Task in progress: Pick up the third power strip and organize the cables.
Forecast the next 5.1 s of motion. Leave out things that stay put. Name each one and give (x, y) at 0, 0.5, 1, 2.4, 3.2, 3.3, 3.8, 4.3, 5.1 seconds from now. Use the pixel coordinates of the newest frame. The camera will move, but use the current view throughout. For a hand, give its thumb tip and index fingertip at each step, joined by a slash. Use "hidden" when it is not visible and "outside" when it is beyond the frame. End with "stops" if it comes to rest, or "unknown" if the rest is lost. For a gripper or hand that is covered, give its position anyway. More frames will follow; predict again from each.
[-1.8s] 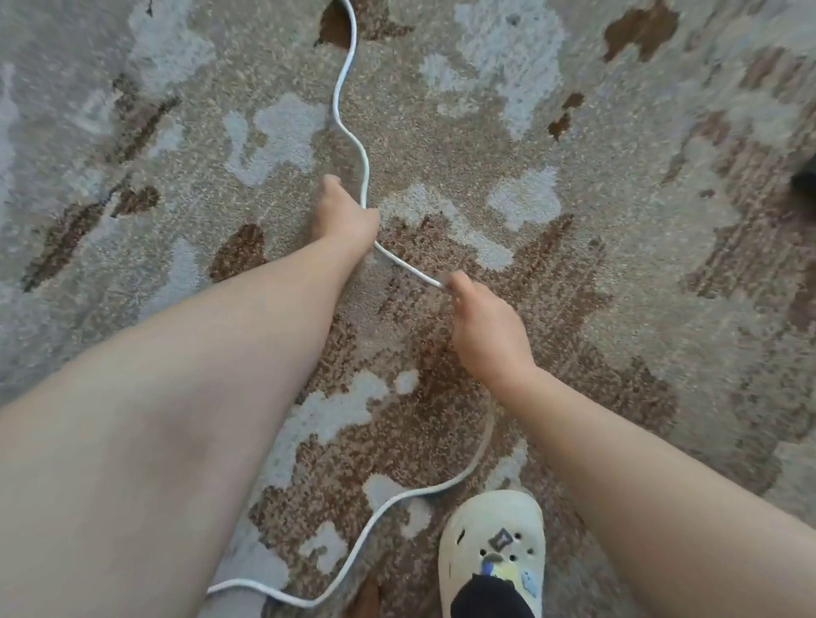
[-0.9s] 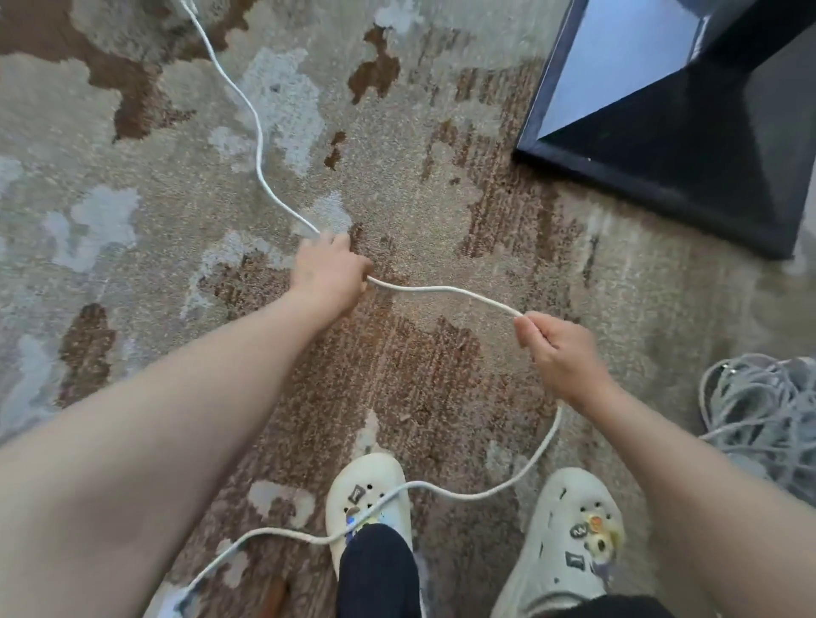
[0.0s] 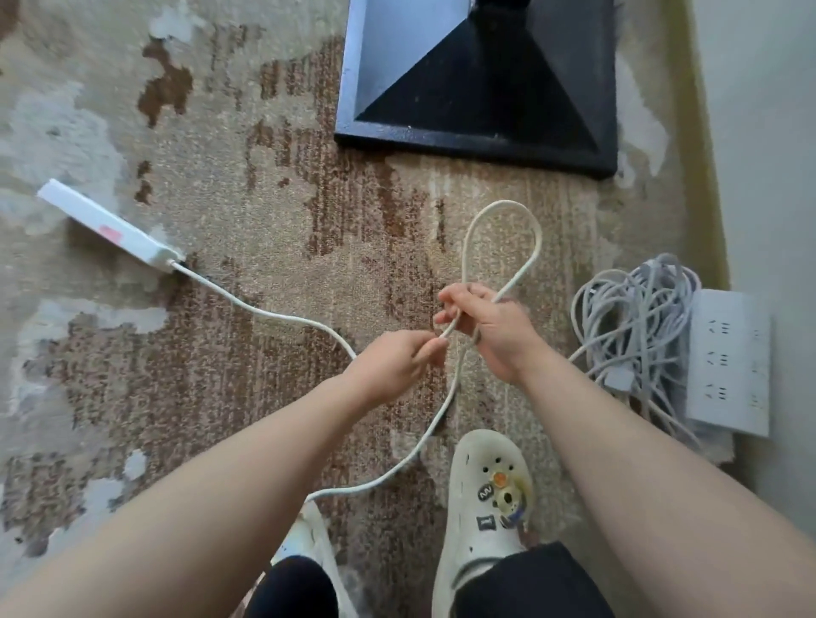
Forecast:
white power strip with blue sockets: (107, 226) (171, 253) (280, 296) (560, 274) outside outside outside (691, 330) (697, 328)
white power strip cord: (474, 299) (510, 314) (481, 334) (624, 420) (755, 507) (767, 501) (628, 388) (582, 381) (599, 385)
left hand: (449, 340)/(440, 368) (331, 316)/(316, 328) (385, 335)/(387, 287) (539, 236)/(553, 297) outside outside (604, 389)/(589, 400) (561, 359)/(550, 372) (606, 380)/(583, 386)
right hand: (449, 285)/(441, 301) (506, 263)/(499, 280) (475, 285)/(493, 259) (641, 308)/(613, 300) outside outside outside (663, 367)/(683, 376) (660, 373)/(665, 355)

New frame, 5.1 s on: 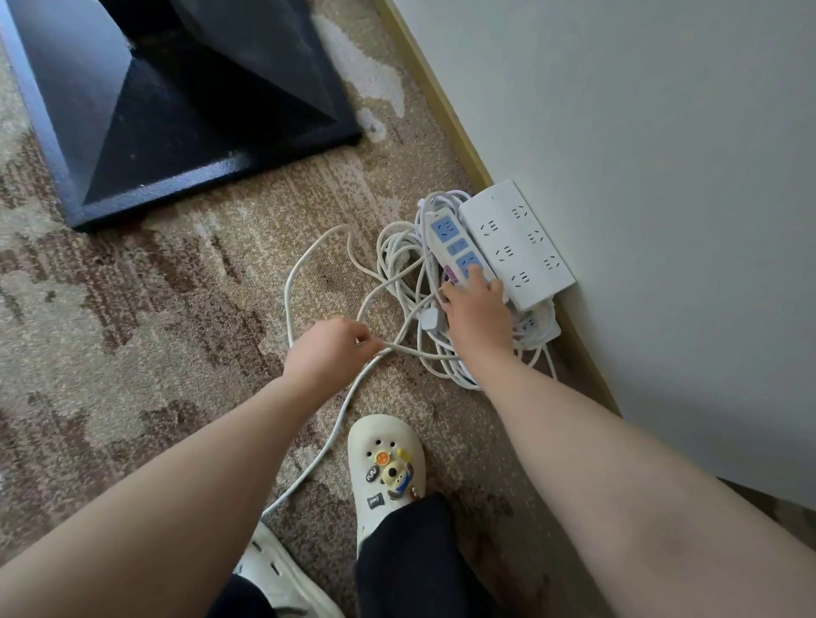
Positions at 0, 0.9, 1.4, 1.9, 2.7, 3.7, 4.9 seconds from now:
white power strip with blue sockets: (456, 250) (473, 269) stops
white power strip cord: (383, 345) (367, 295) (397, 219) (414, 218) (543, 242) (543, 258) (527, 267)
left hand: (384, 339)/(372, 353) (327, 312)/(318, 328) (319, 247)/(325, 279) (307, 257)/(320, 276) (503, 312)/(501, 353) (401, 365)/(396, 378) (435, 287)/(430, 307)
right hand: (453, 299)/(457, 280) (438, 295)/(433, 317) (487, 226)/(467, 259) (525, 214)/(521, 274) (541, 238)/(505, 269) (556, 227)/(542, 241) (539, 258)/(531, 289)

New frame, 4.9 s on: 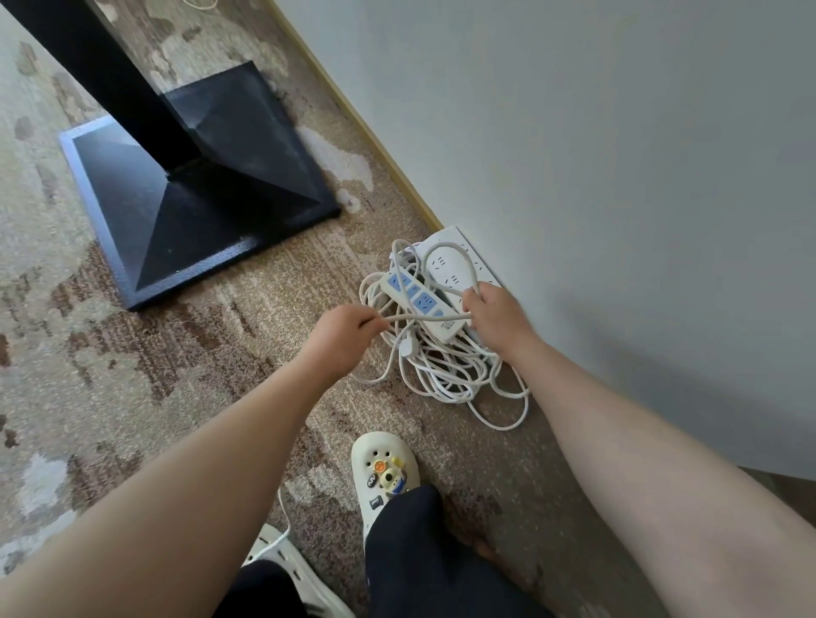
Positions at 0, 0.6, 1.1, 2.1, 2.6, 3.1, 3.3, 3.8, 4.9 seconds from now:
white power strip cord: (455, 297) (463, 276) (480, 278) (488, 283) (489, 286) (497, 296) (512, 294) (456, 307) (475, 317)
left hand: (386, 320)/(386, 334) (369, 295)/(379, 305) (326, 348)/(335, 353) (462, 327)/(465, 341) (441, 367)/(458, 366) (397, 392)/(406, 402) (336, 394)/(338, 409) (451, 336)/(448, 353) (457, 322)/(455, 337)
right hand: (468, 290)/(466, 313) (466, 285)/(474, 312) (492, 278)/(507, 308) (475, 284)/(476, 298) (480, 282)/(477, 289) (492, 278)/(491, 283) (505, 274)/(504, 284) (444, 299)/(443, 308) (460, 317)/(459, 311)

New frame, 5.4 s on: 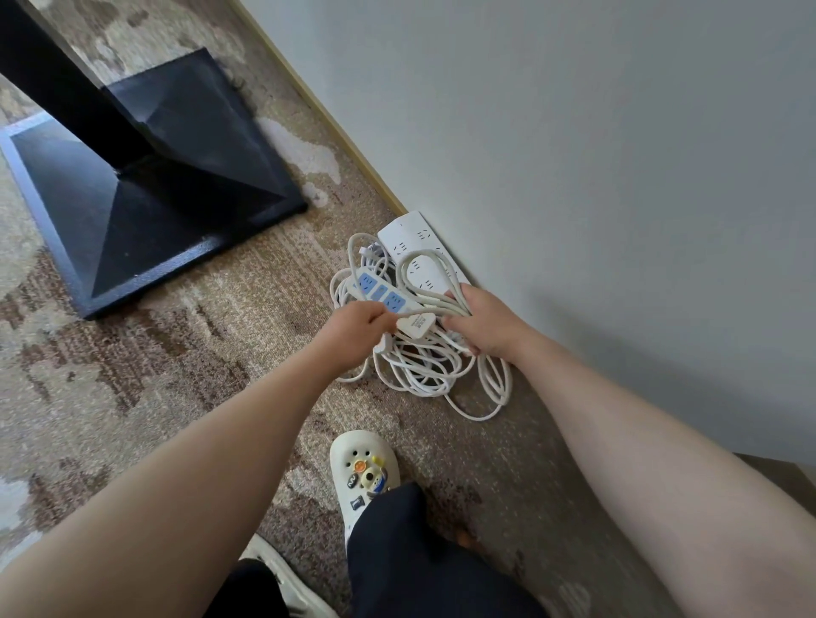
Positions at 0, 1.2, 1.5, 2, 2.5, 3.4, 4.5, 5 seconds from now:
white power strip cord: (453, 312) (437, 316) (445, 295) (433, 320) (418, 318) (421, 318) (437, 312) (407, 312)
left hand: (396, 315)/(394, 335) (416, 301)/(421, 314) (430, 338)/(433, 344) (431, 323)/(416, 307) (405, 282)/(410, 296) (390, 303)/(399, 305) (414, 295)/(402, 284) (378, 295)/(376, 280)
right hand: (442, 319)/(443, 310) (447, 333)/(460, 336) (447, 305)/(461, 315) (440, 334)/(444, 326) (431, 328)/(438, 327) (429, 330)/(437, 300) (444, 334)/(449, 327) (420, 335)/(428, 356)

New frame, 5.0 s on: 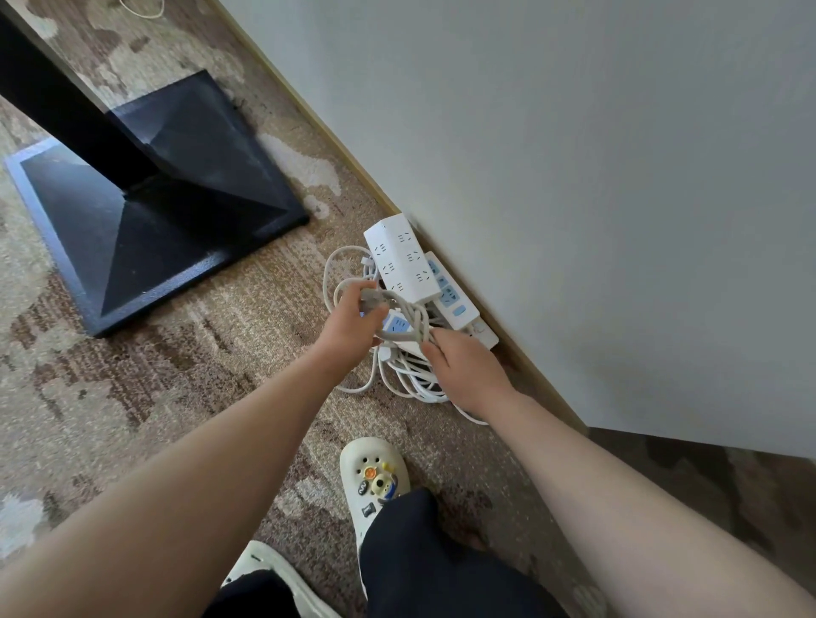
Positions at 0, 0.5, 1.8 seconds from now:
white power strip with blue sockets: (402, 329) (402, 329) (354, 316)
white power strip cord: (411, 320) (382, 303) (396, 304)
left hand: (382, 304)/(379, 289) (357, 294)/(348, 276) (371, 324)/(371, 296)
right hand: (424, 342)/(433, 362) (400, 322)/(407, 335) (390, 337)/(415, 325)

